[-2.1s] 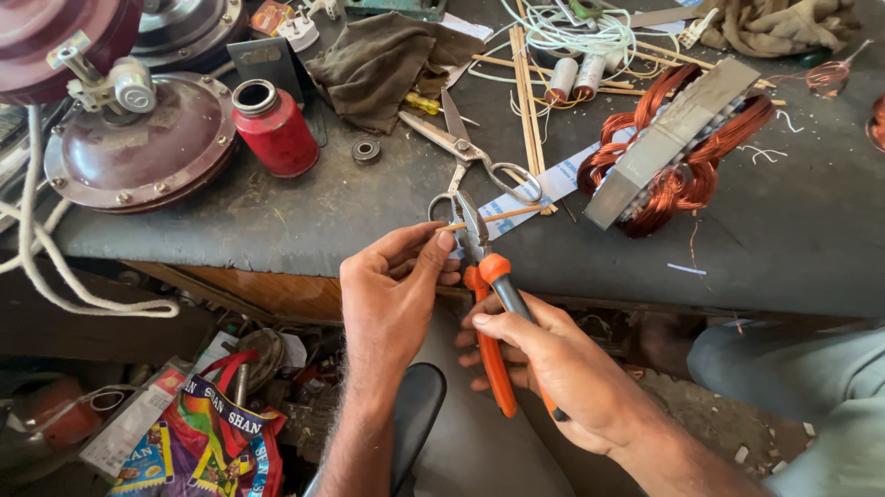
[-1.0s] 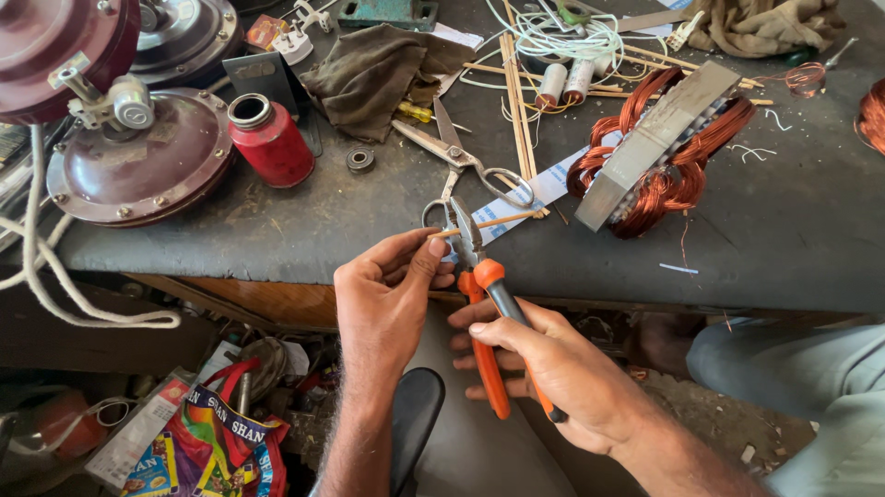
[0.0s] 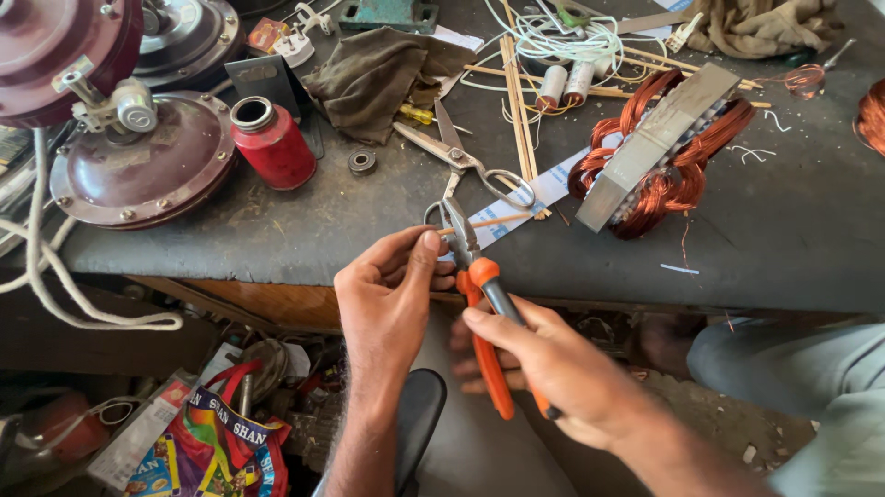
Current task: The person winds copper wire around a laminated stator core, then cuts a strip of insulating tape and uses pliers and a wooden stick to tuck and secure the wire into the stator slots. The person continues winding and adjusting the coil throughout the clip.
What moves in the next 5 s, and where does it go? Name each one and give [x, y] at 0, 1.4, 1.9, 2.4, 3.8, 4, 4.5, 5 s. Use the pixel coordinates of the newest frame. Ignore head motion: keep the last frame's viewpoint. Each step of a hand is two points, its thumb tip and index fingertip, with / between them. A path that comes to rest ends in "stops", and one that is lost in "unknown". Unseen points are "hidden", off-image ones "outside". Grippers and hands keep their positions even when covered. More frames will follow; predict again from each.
orange-handled pliers: [481, 293] [435, 171] stops
thin wooden stick: [494, 222] [641, 333] [740, 250] [815, 187] [752, 163] stops
short wooden stick piece: hidden hidden hidden [811, 288] [661, 185] [662, 184] [666, 183] [670, 182]
left hand: [433, 237]/[435, 228] [569, 341]/[575, 321] [630, 350]/[633, 331] [783, 313]/[773, 291] [650, 213]/[600, 100] [646, 215]/[601, 103] stops
right hand: [478, 312]/[459, 305] [653, 338]/[662, 320] [770, 305]/[761, 291] [794, 194]/[811, 142] [661, 202]/[665, 198] [648, 201]/[659, 196] [646, 192]/[658, 190] [664, 212]/[672, 192]

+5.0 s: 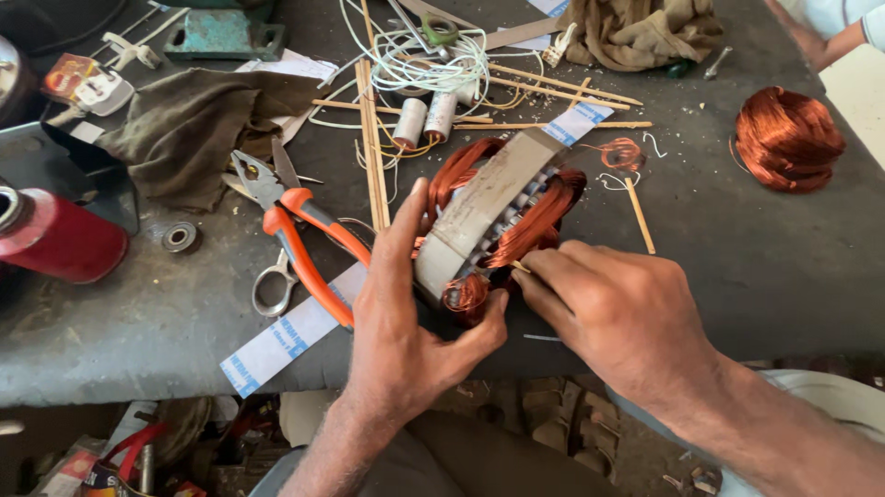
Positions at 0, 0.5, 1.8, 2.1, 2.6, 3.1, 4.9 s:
stator core with copper windings: [492, 221] [492, 216] [474, 232] [473, 236] [479, 231] [472, 231] [480, 226]
short wooden stick piece: [520, 266] hidden [515, 263] [510, 259] [502, 253] [510, 266] [510, 266]
long green-handled screwdriver: outside outside outside outside outside outside [705, 366]
left hand: [495, 302]/[411, 183] [491, 301]/[415, 178] [488, 298]/[401, 192] [485, 298]/[397, 196] [481, 288]/[404, 189] [477, 294]/[392, 193] [516, 308]/[467, 241]
right hand: [527, 292]/[533, 268] [526, 285]/[525, 261] [535, 291]/[535, 271] [541, 300]/[531, 259] [541, 309]/[535, 275] [632, 178]/[629, 185] outside/[656, 479]

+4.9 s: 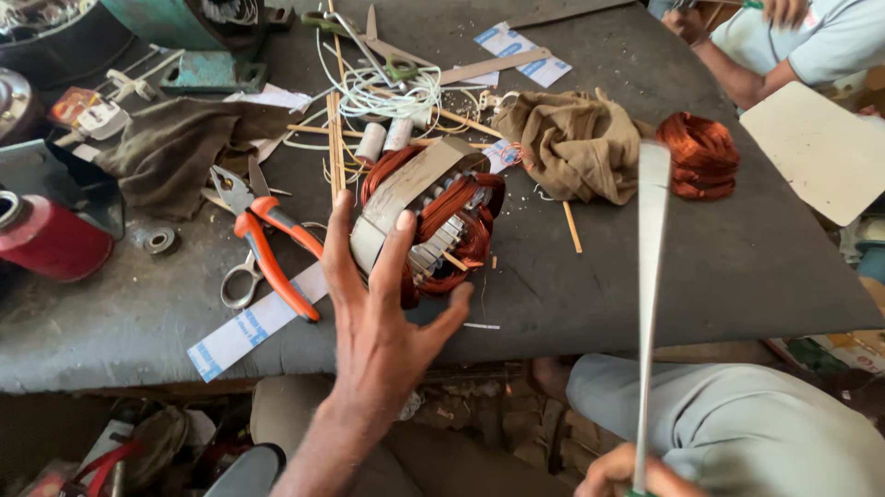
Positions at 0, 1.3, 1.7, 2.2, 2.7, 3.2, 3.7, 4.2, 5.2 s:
stator core with copper windings: [423, 214] [433, 208] [434, 204] [440, 204] [442, 207] [436, 215] stops
short wooden stick piece: [455, 261] [455, 261] [455, 261] [455, 261] [455, 261] [480, 319] [504, 349] [510, 365] [512, 281]
long green-handled screwdriver: [646, 359] [571, 380] [565, 371] [536, 358] [625, 342] [571, 163] [552, 158] stops
left hand: [461, 290]/[405, 218] [480, 296]/[415, 222] [470, 284]/[417, 229] [468, 279]/[423, 229] [470, 288]/[417, 232] [471, 348]/[461, 325] [487, 353]/[469, 335] [488, 357]/[491, 352] unknown
right hand: [626, 496]/[610, 473] [632, 462]/[621, 427] [632, 457]/[616, 413] [599, 434]/[581, 386] [716, 457]/[704, 410] [615, 221]/[610, 177] [513, 349]/[509, 322] [521, 364]/[527, 344] [531, 308]/[544, 285]

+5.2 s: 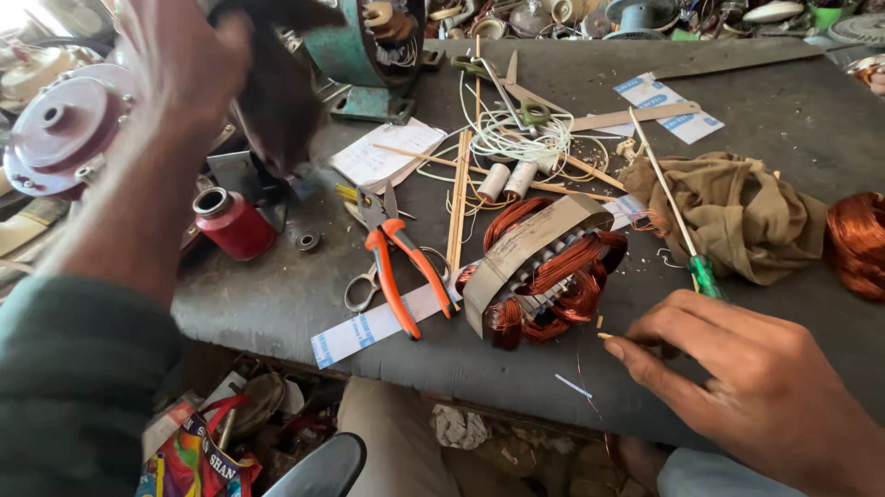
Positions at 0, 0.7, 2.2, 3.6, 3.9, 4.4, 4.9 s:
stator core with copper windings: [542, 269] [542, 269] [537, 279] [562, 277] [569, 284] [564, 284] [555, 275]
right hand: [625, 372]/[642, 351] [619, 356]/[636, 347] [609, 385]/[576, 333] [570, 321]/[563, 293] [572, 329]/[576, 307] [571, 321]/[575, 298] [573, 322]/[589, 299]

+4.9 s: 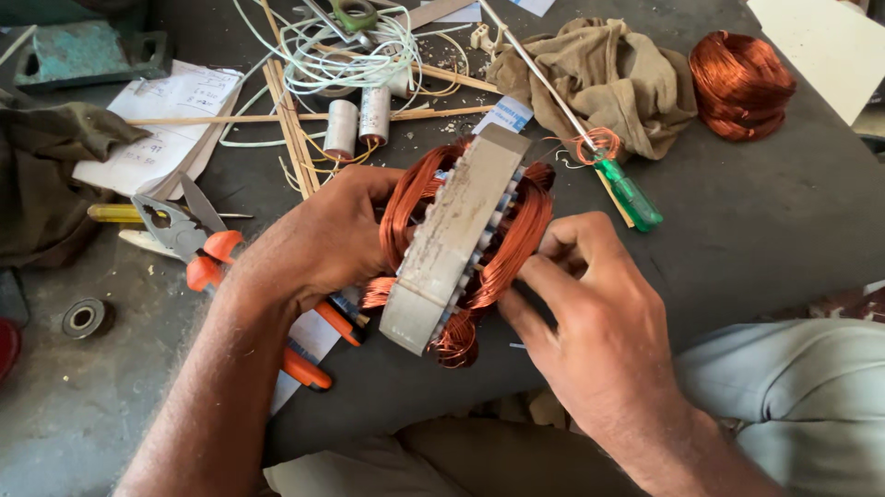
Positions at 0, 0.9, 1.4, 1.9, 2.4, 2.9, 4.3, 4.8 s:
stator core with copper windings: [456, 242] [458, 240] [453, 239] [459, 246] [461, 242] [474, 246] [442, 238] [454, 239]
left hand: [428, 249]/[426, 227] [434, 244]/[434, 216] [429, 244]/[426, 225] [435, 250]/[440, 215] [436, 247]/[452, 205] [435, 245]/[447, 207] [423, 239]/[426, 218] [431, 241]/[429, 219]
right hand: [501, 301]/[514, 270] [503, 294]/[509, 267] [504, 298]/[510, 258] [495, 305]/[502, 258] [489, 302]/[496, 259] [491, 292]/[512, 259] [485, 289]/[507, 262] [487, 294]/[503, 266]

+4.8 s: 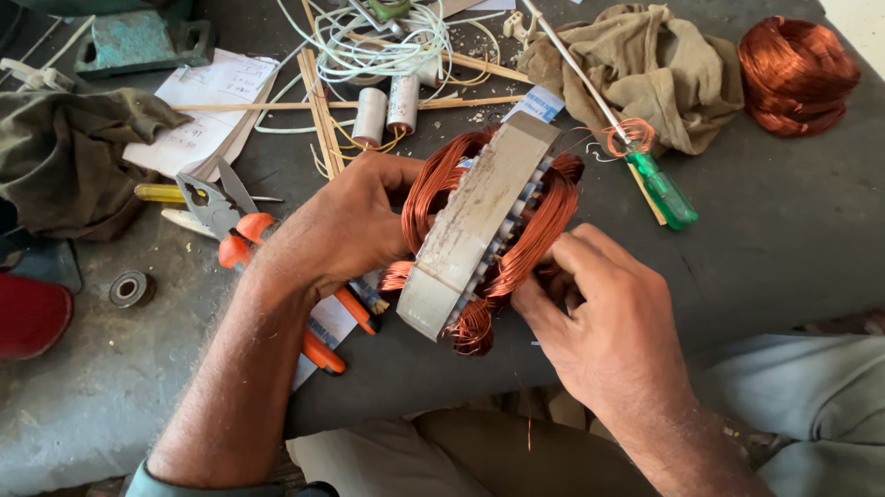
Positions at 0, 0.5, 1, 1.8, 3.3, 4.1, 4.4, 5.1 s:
stator core with copper windings: [478, 229] [476, 227] [469, 232] [455, 228] [464, 225] [476, 241] [469, 233] [465, 232]
left hand: [455, 231]/[454, 209] [443, 229]/[440, 223] [452, 227]/[441, 218] [448, 216]/[455, 193] [449, 236]/[449, 188] [454, 240]/[464, 195] [460, 236]/[468, 213] [460, 202]/[456, 220]
right hand: [509, 285]/[527, 257] [508, 282]/[522, 250] [519, 282]/[525, 262] [514, 276]/[527, 255] [593, 311]/[599, 284] [519, 286]/[524, 246] [504, 275]/[524, 244] [538, 246]/[538, 276]

